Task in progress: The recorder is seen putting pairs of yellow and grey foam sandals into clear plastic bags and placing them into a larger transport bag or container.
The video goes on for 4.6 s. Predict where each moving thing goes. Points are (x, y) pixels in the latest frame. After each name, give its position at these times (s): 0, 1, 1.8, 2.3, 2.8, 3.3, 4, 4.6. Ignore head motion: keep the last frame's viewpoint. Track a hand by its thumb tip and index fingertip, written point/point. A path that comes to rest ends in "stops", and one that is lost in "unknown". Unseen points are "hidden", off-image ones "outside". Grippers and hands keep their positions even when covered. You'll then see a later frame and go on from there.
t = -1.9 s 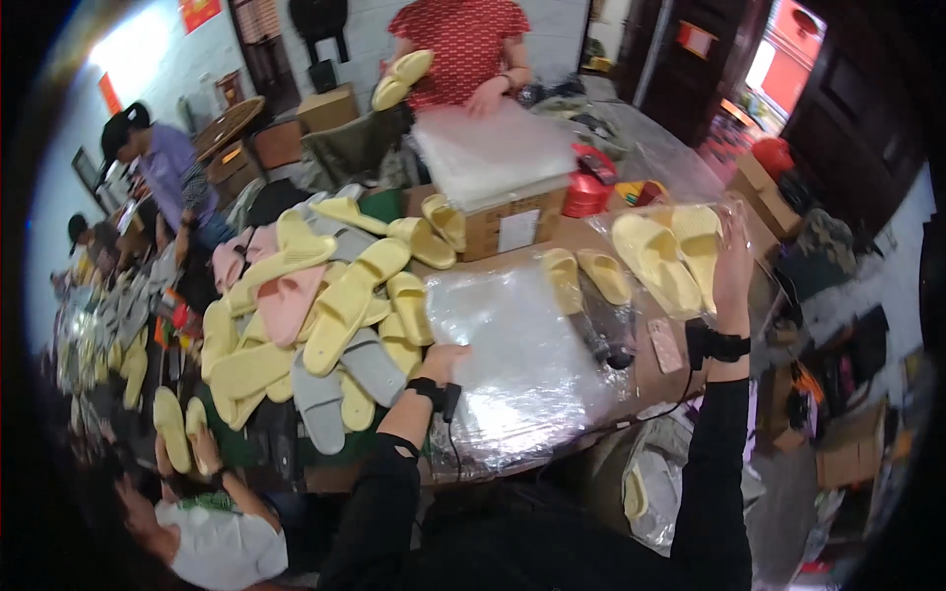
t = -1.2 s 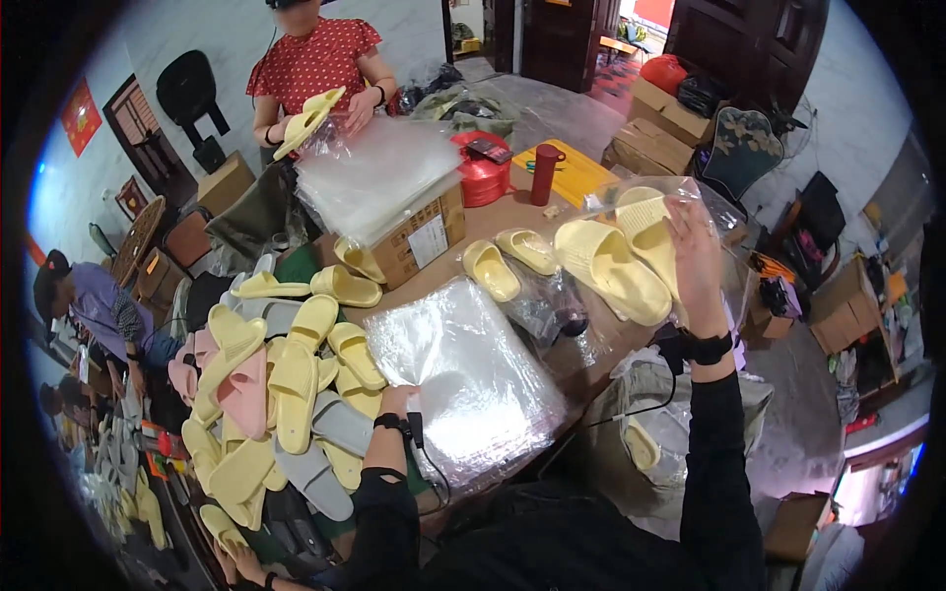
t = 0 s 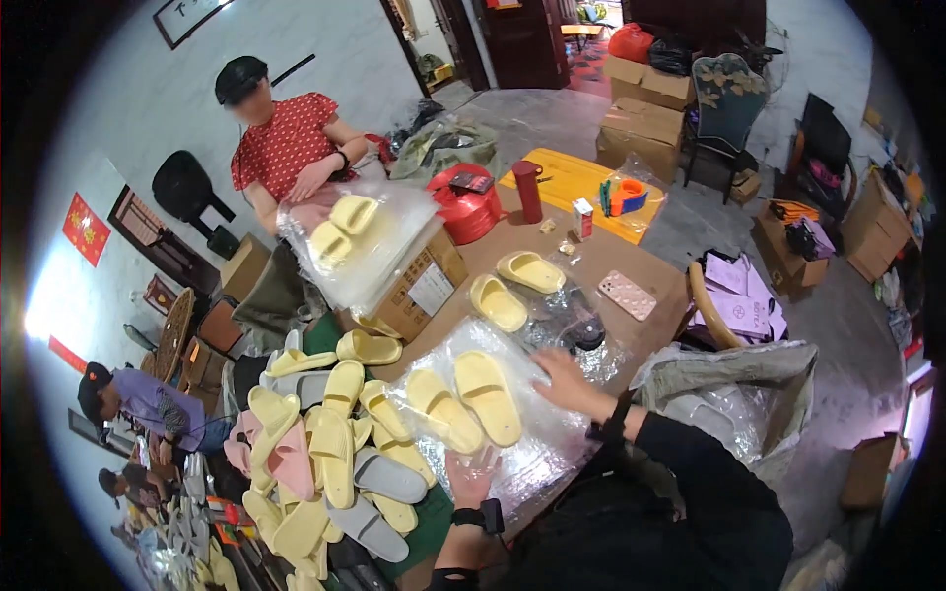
bagged pair of large yellow sandals: (466, 402) (473, 396) (473, 396) (473, 396) (472, 402) (493, 416) (488, 394) (561, 389)
bagged pair of small yellow sandals: (516, 288) (516, 288) (516, 288) (507, 276) (418, 351) (422, 425) (404, 354) (480, 344)
bagged pair of black sandals: (569, 322) (569, 322) (569, 322) (540, 291) (479, 364) (482, 392) (498, 371) (513, 349)
left hand: (447, 451)/(467, 440) (482, 466)/(487, 463) (489, 466)/(490, 464) (492, 461)/(496, 455) (503, 430)/(499, 423) (477, 428)/(494, 425) (525, 453)/(519, 443) (527, 464)/(514, 451)
right hand: (534, 385)/(531, 363) (549, 295)/(543, 292) (564, 321)/(553, 300) (547, 242)/(544, 230) (497, 308)/(482, 301) (525, 447)/(480, 426) (482, 339)/(470, 328) (641, 286)/(624, 255)

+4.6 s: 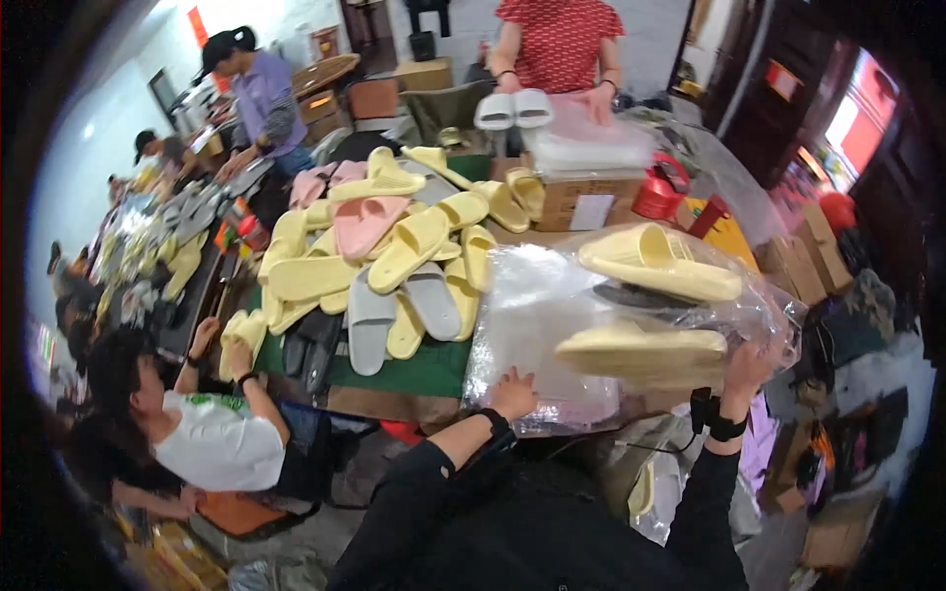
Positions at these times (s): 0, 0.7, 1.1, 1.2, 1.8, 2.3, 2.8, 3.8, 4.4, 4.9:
bagged pair of large yellow sandals: (643, 358) (689, 525) (718, 542) (715, 544) (693, 503) (707, 537) (653, 482) (657, 490) hidden hidden
bagged pair of small yellow sandals: (661, 263) (775, 463) (787, 498) (780, 498) (719, 439) (757, 483) (695, 474) (691, 474) (623, 464) (658, 473)
bagged pair of black sandals: (647, 297) (725, 477) hidden hidden hidden (751, 522) (682, 554) hidden hidden hidden
large grey-green woven sack: (658, 488) (658, 488) (673, 512) (680, 520) (677, 507) (677, 507) (677, 507) (660, 497) (629, 458) (626, 461)
left hand: (535, 397)/(533, 379) (550, 441)/(561, 408) (629, 483)/(625, 448) (643, 490)/(645, 454) unknown
right hand: (760, 336)/(769, 307) (789, 558)/(800, 555) (776, 569)/(789, 563) (776, 565)/(790, 558) (781, 481)/(788, 468) (787, 537)/(794, 531) (682, 558)/(691, 548) (669, 468)/(670, 464) (590, 439)/(591, 434) (565, 455)/(566, 450)

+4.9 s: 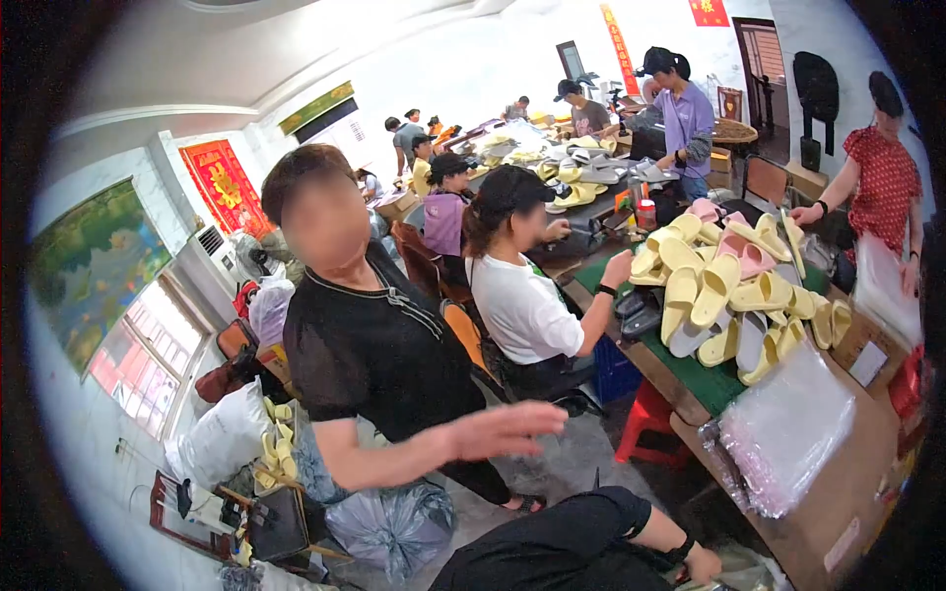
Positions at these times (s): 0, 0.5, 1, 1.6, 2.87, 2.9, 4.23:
pair of yellow foam sandals: (698, 293) (698, 293) (698, 293) (698, 293) (692, 287) (693, 286) (719, 257)
large grey-green woven sack: (732, 570) outside outside stops
left hand: (710, 586)/(701, 585) (699, 579)/(689, 573) (737, 491)/(731, 494) (711, 419)/(708, 427) (671, 308)/(675, 313) (670, 305)/(676, 310) (715, 283)/(725, 278)
right hand: (703, 534)/(706, 532) outside outside (771, 464)/(780, 469) (735, 441)/(748, 428) (736, 439)/(749, 426) (720, 355)/(722, 350)

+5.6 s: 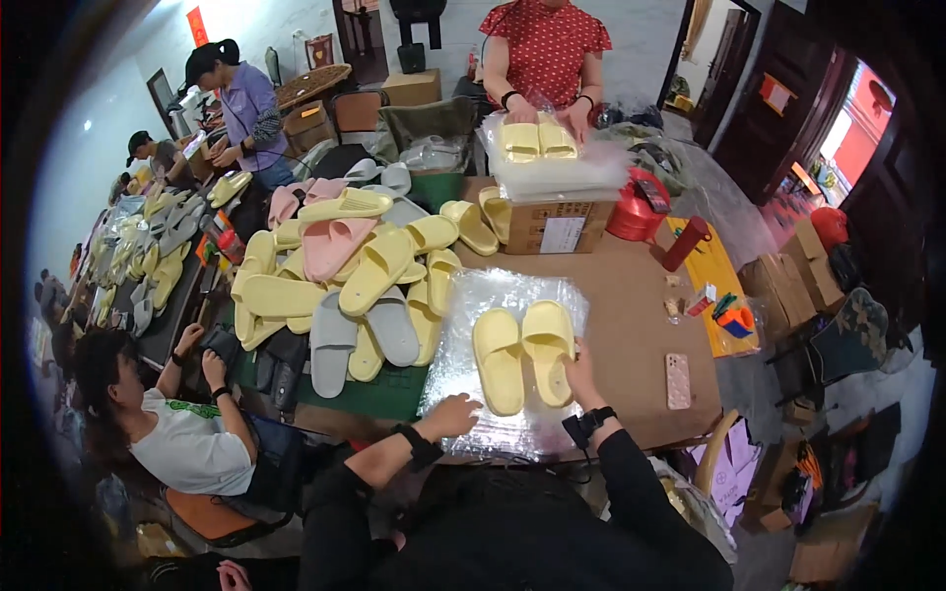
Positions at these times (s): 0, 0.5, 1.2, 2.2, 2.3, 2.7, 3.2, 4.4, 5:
pair of yellow foam sandals: (525, 356) (522, 355) (572, 392) (544, 389) (543, 385) (533, 352) (539, 336) (612, 310) (612, 310)
clear plastic bag: hidden hidden hidden (515, 352) (516, 352) (526, 366) (536, 358) (614, 332) (614, 332)
left hand: (476, 417)/(481, 406) (484, 440)/(488, 426) (504, 421)/(514, 404) (511, 395)/(522, 385) (513, 398)/(525, 388) (478, 391)/(475, 355) (493, 407)/(499, 374) (312, 353)/(305, 348) (284, 291)/(288, 297)
right hand: (559, 354)/(571, 336) (508, 364)/(511, 354) (585, 412)/(568, 402) (533, 403)/(538, 396) (531, 399)/(537, 392) (521, 370)/(533, 352) (513, 378)/(521, 344) (606, 339)/(613, 326) (508, 402)/(513, 388)

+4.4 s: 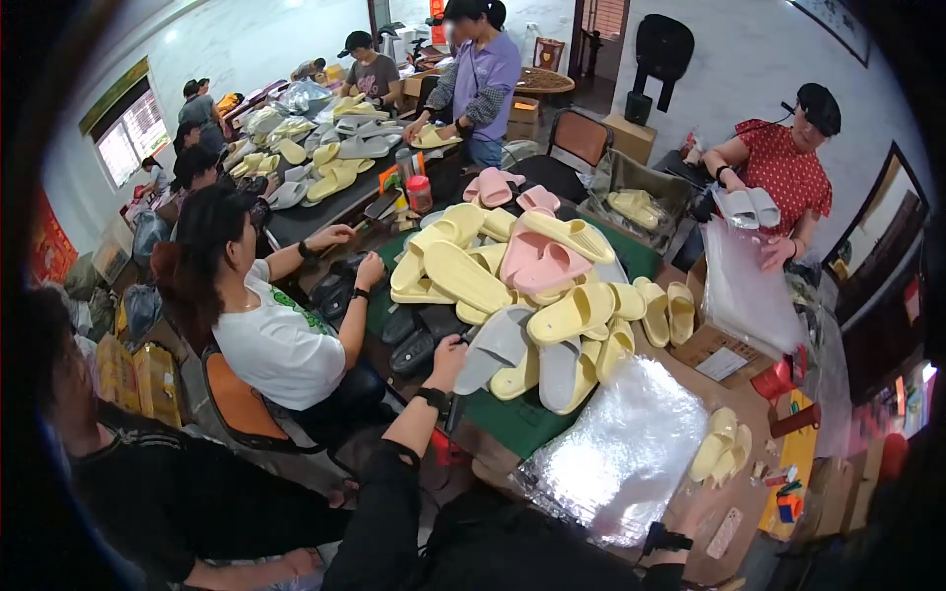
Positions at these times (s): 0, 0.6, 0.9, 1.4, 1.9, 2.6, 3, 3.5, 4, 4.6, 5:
pair of yellow foam sandals: (466, 276) (482, 274) (488, 272) (514, 224) (685, 384) (644, 444) (634, 440) (676, 490) (624, 547) (607, 521) (644, 503)
left hand: (466, 344)/(459, 335) (468, 272)/(465, 278) (485, 273)/(465, 267) (530, 256)/(525, 230) (650, 435)/(670, 395) (560, 497)/(579, 488) (560, 499)/(581, 497) (571, 503)/(595, 482) (589, 465)/(599, 459) (591, 458)/(599, 455) (596, 485)/(621, 479)
right hand: (713, 474)/(722, 467) (613, 485)/(623, 475) (608, 486)/(617, 478) (598, 468)/(616, 453) (666, 442)/(662, 426) (663, 458)/(676, 456) (612, 449)/(610, 441) (676, 506)/(673, 491) (636, 579)/(623, 553) (601, 551)/(599, 533) (611, 523)/(618, 523)

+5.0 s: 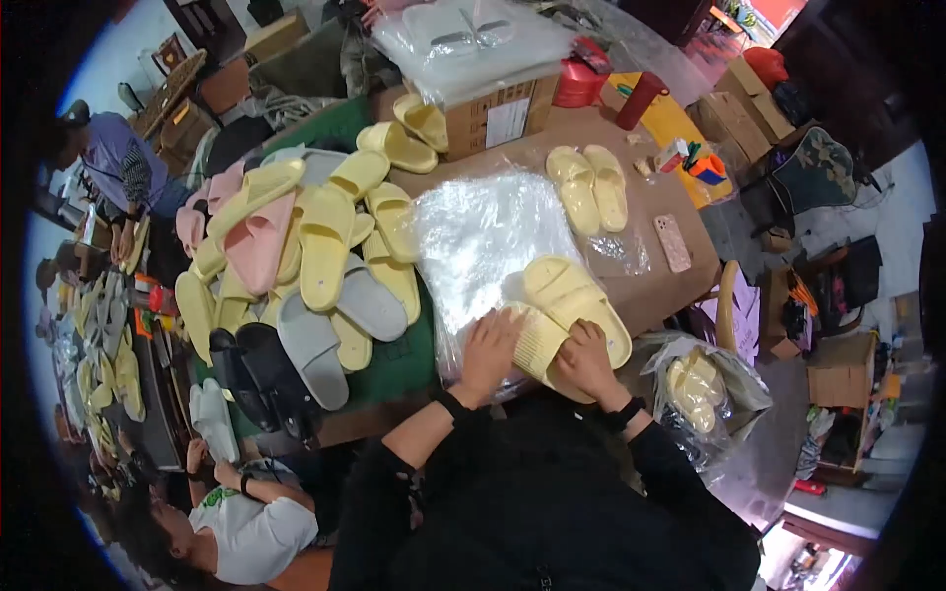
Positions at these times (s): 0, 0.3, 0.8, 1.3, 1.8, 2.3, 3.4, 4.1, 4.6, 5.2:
pair of yellow foam sandals: (565, 325) (552, 311) (506, 249) (506, 254) (508, 253) (500, 266) (569, 132) (574, 159) stops
clear plastic bag: (500, 281) (509, 276) (509, 278) (510, 282) (516, 283) (510, 287) (571, 178) (582, 179) stops
left hand: (510, 345)/(522, 319) (521, 354)/(536, 330) (542, 364)/(561, 341) (501, 372)/(495, 359) (517, 359)/(465, 337) (508, 333)/(514, 327) (508, 369)/(512, 351) (503, 374)/(508, 358) (456, 306)/(455, 297) (323, 272)/(300, 275)
right hand: (561, 357)/(567, 350) (544, 338)/(548, 330) (507, 272)/(505, 248) (544, 364)/(535, 331) (547, 304)/(517, 304) (546, 328)/(527, 341) (599, 145)/(579, 143) (506, 367)/(504, 338) (527, 347)/(523, 319) (528, 347)/(525, 319)

